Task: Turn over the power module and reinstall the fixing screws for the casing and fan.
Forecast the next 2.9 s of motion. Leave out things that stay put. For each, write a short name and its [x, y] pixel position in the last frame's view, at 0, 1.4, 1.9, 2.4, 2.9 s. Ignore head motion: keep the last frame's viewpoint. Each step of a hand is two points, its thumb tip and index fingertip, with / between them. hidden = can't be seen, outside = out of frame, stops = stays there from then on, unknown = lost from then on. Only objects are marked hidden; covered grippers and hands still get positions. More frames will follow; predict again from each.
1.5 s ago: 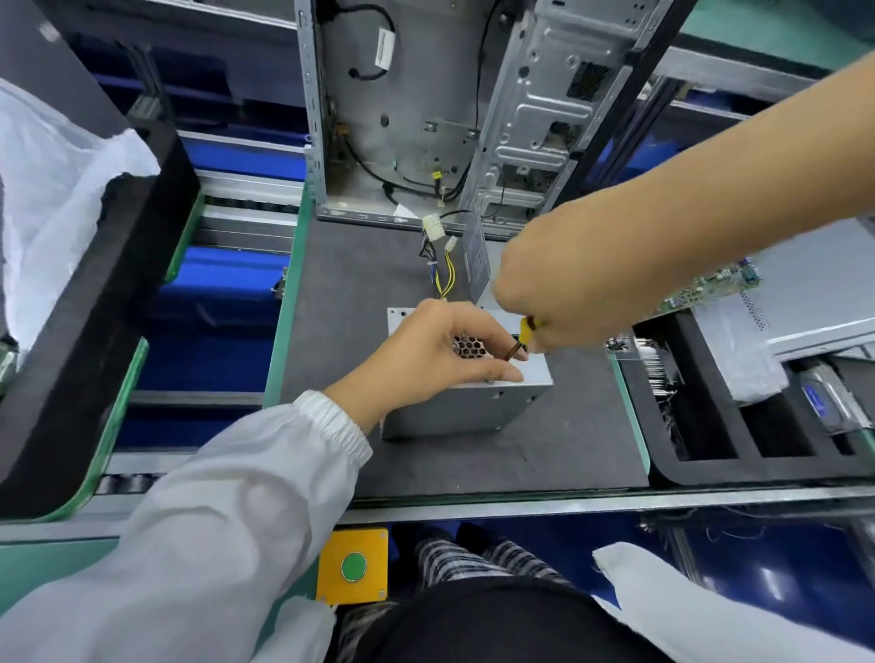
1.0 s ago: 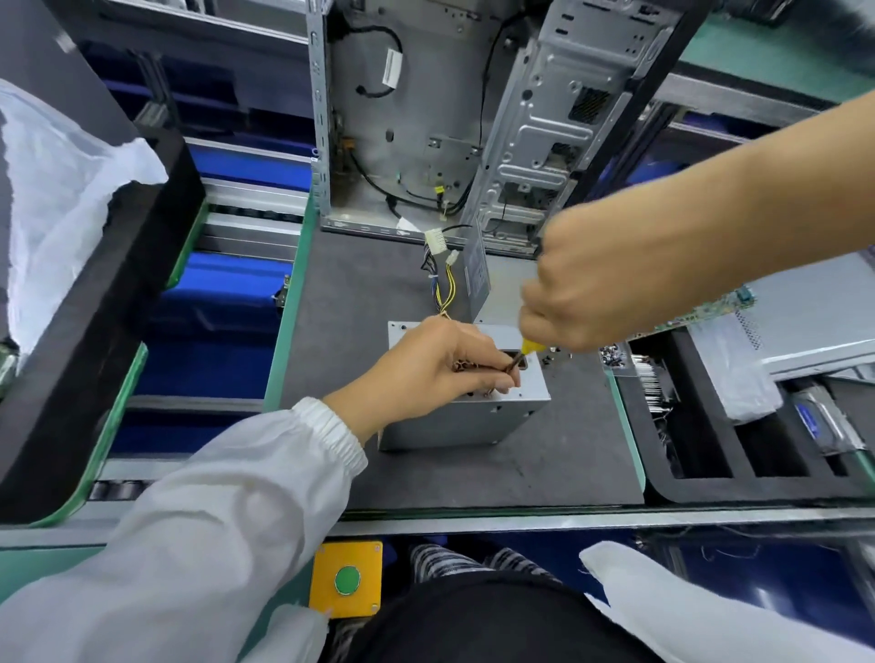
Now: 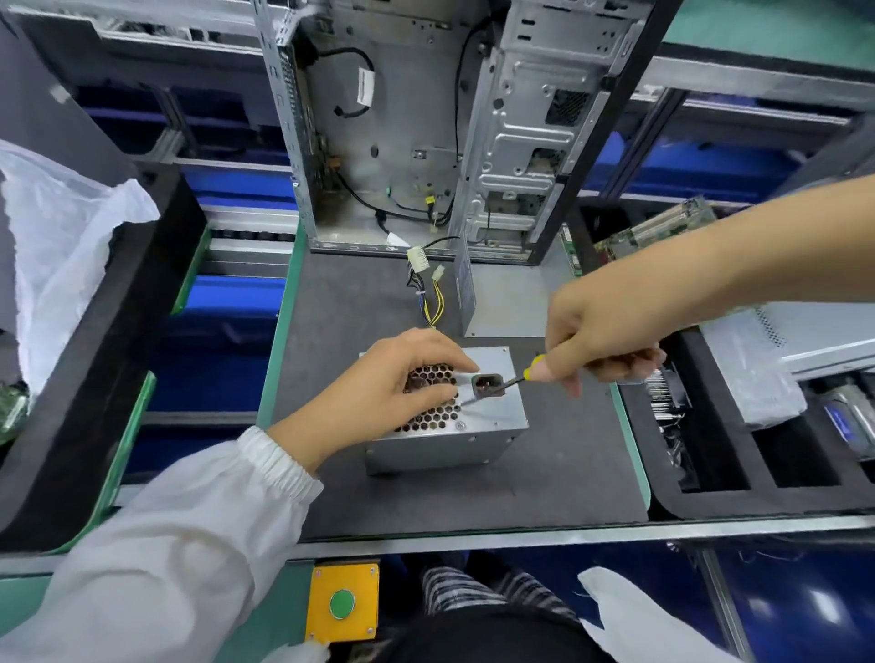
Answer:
power supply module with fan grille and cables: [446, 417] [437, 397] [419, 409] [421, 416] [432, 406]
yellow and black screwdriver: [536, 369] [409, 299] [392, 338] [392, 389] [408, 328]
left hand: [456, 388]/[475, 368] [365, 367]/[376, 370] [370, 370]/[381, 367] [369, 359]/[385, 363] [377, 361]/[387, 362]
right hand: [530, 377]/[583, 391] [388, 326]/[388, 328] [371, 350]/[357, 331] [422, 370]/[369, 347] [388, 346]/[363, 314]

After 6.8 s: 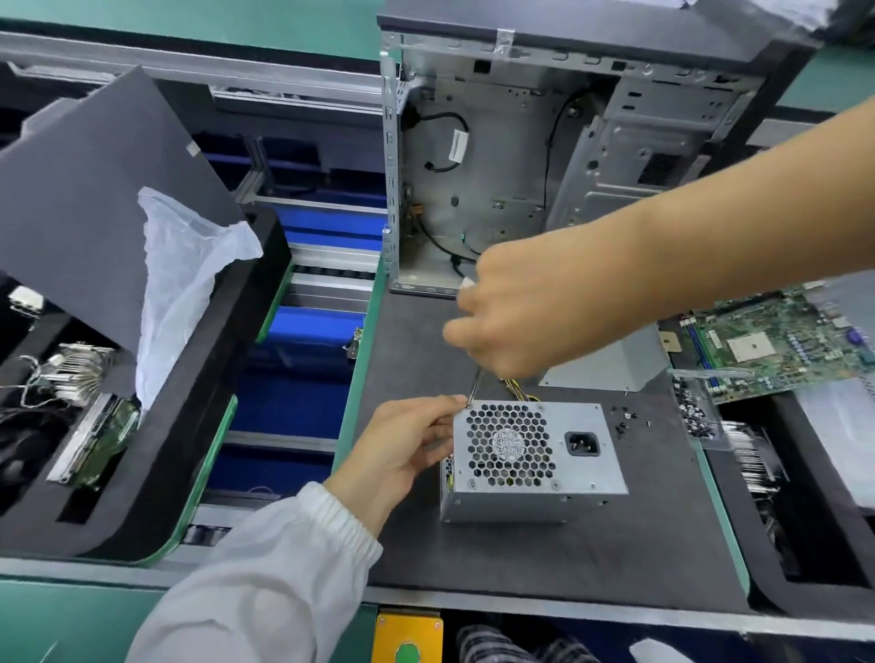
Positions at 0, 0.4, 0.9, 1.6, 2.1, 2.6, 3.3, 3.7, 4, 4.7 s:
power supply module with fan grille and cables: [530, 458] [529, 457] [530, 460] [531, 458] [536, 462] [503, 455] [526, 462] [534, 470] [530, 474] [508, 473]
yellow and black screwdriver: [477, 379] [510, 358] [510, 355] [562, 367] [618, 406] [594, 449] [648, 411] [634, 404] [637, 404] [609, 373]
left hand: [469, 404]/[472, 407] [466, 404]/[475, 408] [463, 407]/[474, 408] [467, 404]/[477, 412] [491, 411]/[485, 417] [525, 544]/[508, 544] [471, 432]/[468, 430] [482, 484]/[488, 420] [497, 415]/[496, 390] [530, 408]/[534, 393]
right hand: [541, 294]/[539, 304] [525, 369]/[556, 352] [497, 343]/[536, 365] [556, 358]/[584, 385] [592, 429]/[633, 440] [584, 466]/[601, 457] [637, 415]/[633, 402] [624, 410]/[628, 409] [627, 414]/[630, 409] [593, 379]/[596, 387]

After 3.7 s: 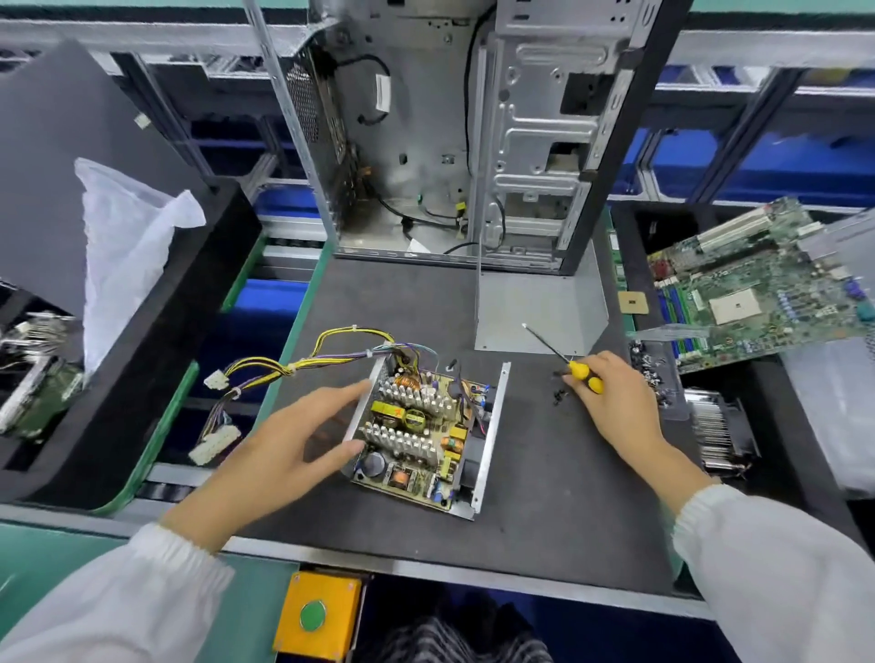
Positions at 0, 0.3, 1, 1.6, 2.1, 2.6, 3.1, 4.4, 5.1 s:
power supply module with fan grille and cables: [424, 432] [420, 436] [424, 438] [417, 452] [414, 450] [414, 452] [421, 441] [436, 465] [437, 471]
yellow and black screwdriver: [578, 369] [581, 369] [523, 330] [546, 374] [555, 368] [544, 371] [476, 335] [459, 364] [464, 371]
left hand: [364, 444]/[376, 379] [382, 373]/[391, 348] [448, 370]/[458, 355] [465, 376]/[476, 381] [468, 383]/[475, 386] [470, 390]/[473, 391] [448, 361]/[465, 365] [445, 437]/[462, 397] [442, 436]/[467, 388]
right hand: [567, 376]/[573, 375] [568, 379]/[574, 374] [505, 337]/[511, 346] [516, 376]/[516, 374] [528, 367]/[523, 371] [521, 370]/[515, 375] [456, 369]/[489, 356] [476, 393]/[489, 374] [482, 391]/[484, 379]

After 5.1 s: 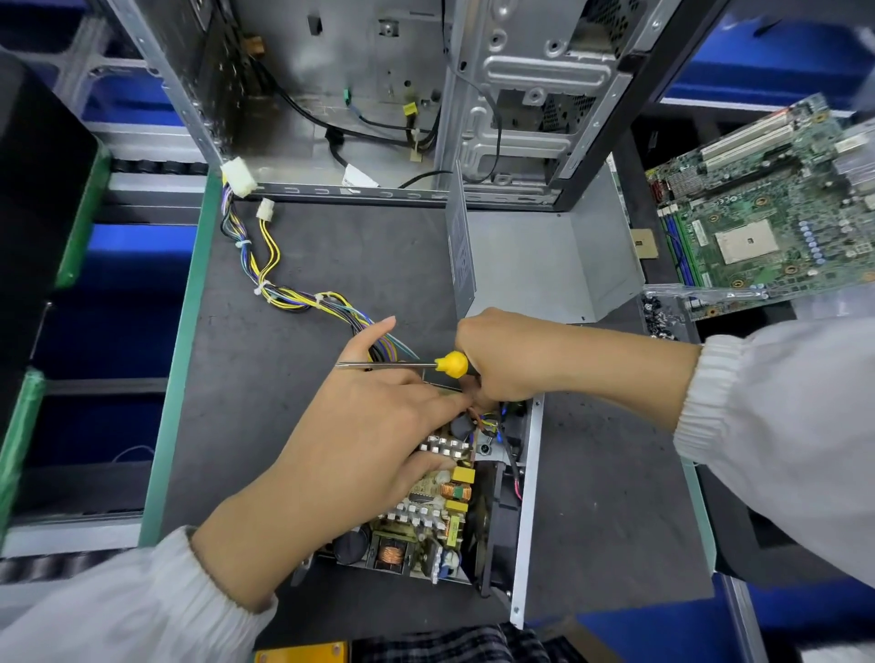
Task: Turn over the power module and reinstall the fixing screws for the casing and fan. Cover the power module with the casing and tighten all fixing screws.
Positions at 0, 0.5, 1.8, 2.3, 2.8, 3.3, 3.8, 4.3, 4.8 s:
power supply module with fan grille and cables: [432, 500] [426, 489] [365, 504] [372, 505] [370, 507] [367, 512] [374, 514] [365, 510] [386, 613]
yellow and black screwdriver: [453, 364] [448, 363] [471, 356] [493, 372] [478, 377] [530, 367] [632, 291] [757, 195] [776, 142]
gray metal power supply cover: [539, 264] [539, 264] [539, 264] [539, 264] [539, 264] [539, 264] [534, 265] [522, 249] [476, 343]
left hand: [441, 470]/[468, 398] [436, 444]/[440, 394] [348, 395]/[388, 375] [352, 394]/[394, 375] [422, 386]/[441, 342] [422, 403]/[391, 385] [410, 336]/[373, 377] [394, 336]/[360, 377] [263, 293]/[383, 269]
right hand: [478, 388]/[481, 373] [474, 391]/[489, 384] [421, 371]/[406, 354] [428, 384]/[414, 361] [415, 383]/[410, 356] [479, 367]/[467, 351] [667, 269]/[605, 271] [667, 241]/[677, 221] [687, 138]/[659, 195]

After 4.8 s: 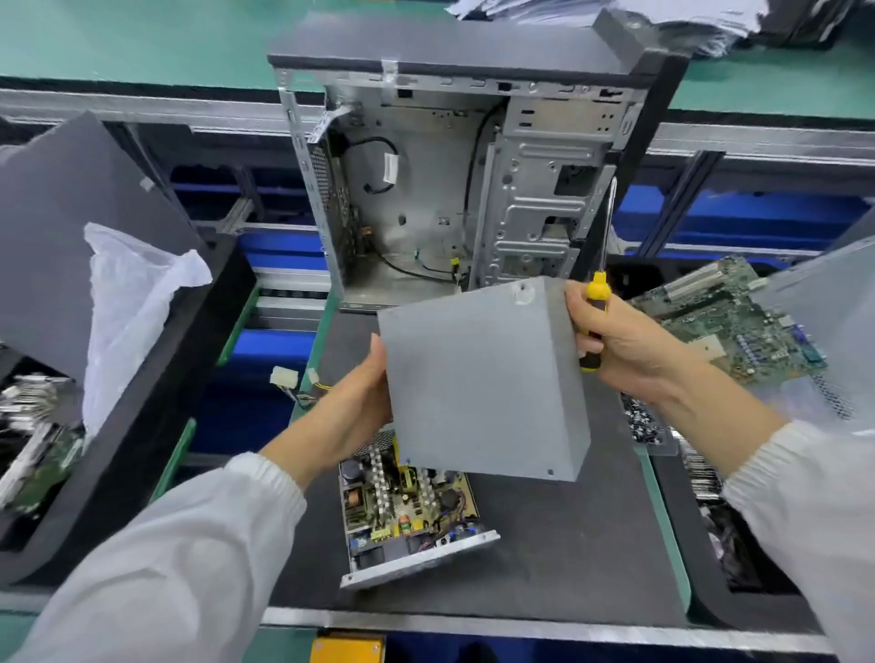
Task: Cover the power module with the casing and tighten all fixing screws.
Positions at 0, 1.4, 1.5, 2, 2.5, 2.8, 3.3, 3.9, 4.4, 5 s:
power supply module with fan grille and cables: [410, 513] [410, 513] [410, 513] [406, 508] [406, 501] [410, 498] [445, 483] [444, 487] [436, 483] [436, 483]
yellow and black screwdriver: [597, 288] [483, 430] [485, 432] [483, 449] [486, 421] [487, 422] [610, 407] [607, 418] [421, 379] [420, 400]
gray metal power supply cover: [481, 383] [411, 490] [412, 490] [410, 492] [410, 493] [412, 494] [446, 481] [445, 482] [435, 477] [435, 477]
small silver screw: hidden hidden hidden hidden hidden hidden hidden [579, 428] [491, 415] [351, 394]
left hand: [392, 338]/[434, 342] [337, 485]/[352, 467] [341, 482]/[354, 453] [349, 465]/[348, 440] [345, 457]/[346, 437] [347, 457]/[344, 429] [374, 428]/[383, 423] [373, 429]/[384, 424] [374, 391]/[394, 400] [345, 397]/[357, 396]
right hand: [563, 286]/[556, 308] [460, 429]/[457, 458] [459, 424]/[446, 445] [452, 441]/[447, 406] [456, 412]/[439, 406] [459, 415]/[446, 410] [588, 414]/[588, 418] [586, 426]/[598, 435] [396, 385]/[387, 343] [392, 406]/[406, 403]

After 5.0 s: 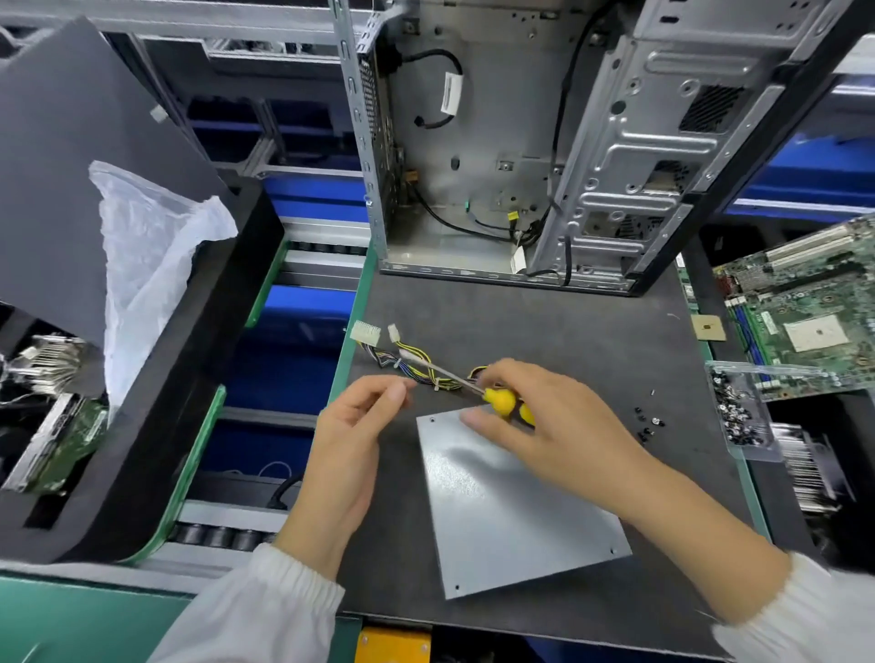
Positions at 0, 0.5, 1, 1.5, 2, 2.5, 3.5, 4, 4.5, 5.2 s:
yellow and black screwdriver: [499, 401] [515, 428] [518, 436] [528, 350] [505, 341] [467, 366] [446, 356] [439, 370] [442, 367] [435, 379]
small silver screw: [409, 384] [424, 397] [420, 414] [442, 389] [447, 393] [423, 418] [435, 416] [434, 414] [434, 415] [432, 425]
left hand: [402, 388]/[414, 386] [422, 400]/[425, 396] [414, 424]/[423, 416] [437, 396]/[441, 389] [431, 436]/[427, 394] [443, 433]/[438, 406] [434, 419]/[437, 411] [433, 417]/[436, 410] [443, 414]/[445, 403] [440, 400]/[439, 396]
right hand: [468, 410]/[477, 399] [499, 429]/[488, 422] [520, 450]/[480, 409] [557, 326]/[560, 311] [517, 309]/[532, 296] [466, 343]/[479, 327] [419, 340]/[416, 298] [422, 351]/[404, 329] [404, 349]/[470, 302] [367, 331]/[464, 300]

